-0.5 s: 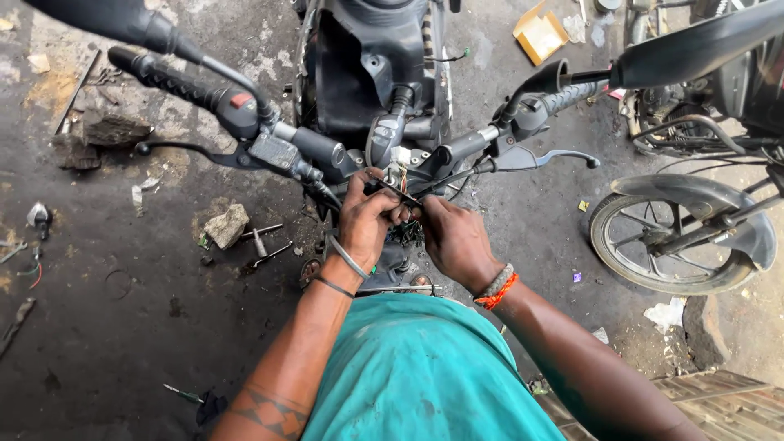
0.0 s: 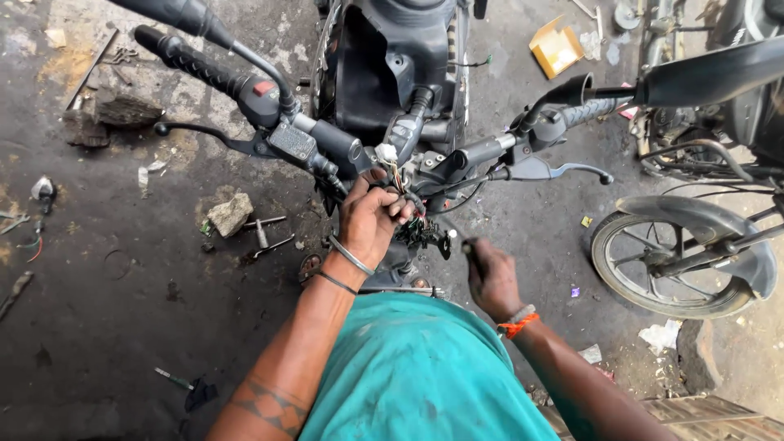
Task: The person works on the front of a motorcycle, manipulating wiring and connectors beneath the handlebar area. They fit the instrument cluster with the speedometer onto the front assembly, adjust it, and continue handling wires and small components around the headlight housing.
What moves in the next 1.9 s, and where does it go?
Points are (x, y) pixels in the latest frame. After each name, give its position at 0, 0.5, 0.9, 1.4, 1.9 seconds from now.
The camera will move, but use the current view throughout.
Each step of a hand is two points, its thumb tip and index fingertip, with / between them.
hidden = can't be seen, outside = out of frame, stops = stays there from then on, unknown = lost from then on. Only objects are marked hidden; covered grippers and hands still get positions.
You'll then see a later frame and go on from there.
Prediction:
wire bundle with white connector: (392, 179) (401, 182) (390, 175) (409, 191) (397, 185)
black electrical tape: (466, 245) (423, 203) (448, 223) (424, 200) (412, 188)
left hand: (389, 196)/(384, 175) (399, 197)/(394, 173) (389, 196)/(387, 166) (401, 206)/(400, 173) (396, 208)/(395, 176)
right hand: (461, 248)/(463, 247) (433, 218)/(434, 211) (449, 235)/(453, 232) (433, 202)/(433, 201) (404, 208)/(405, 211)

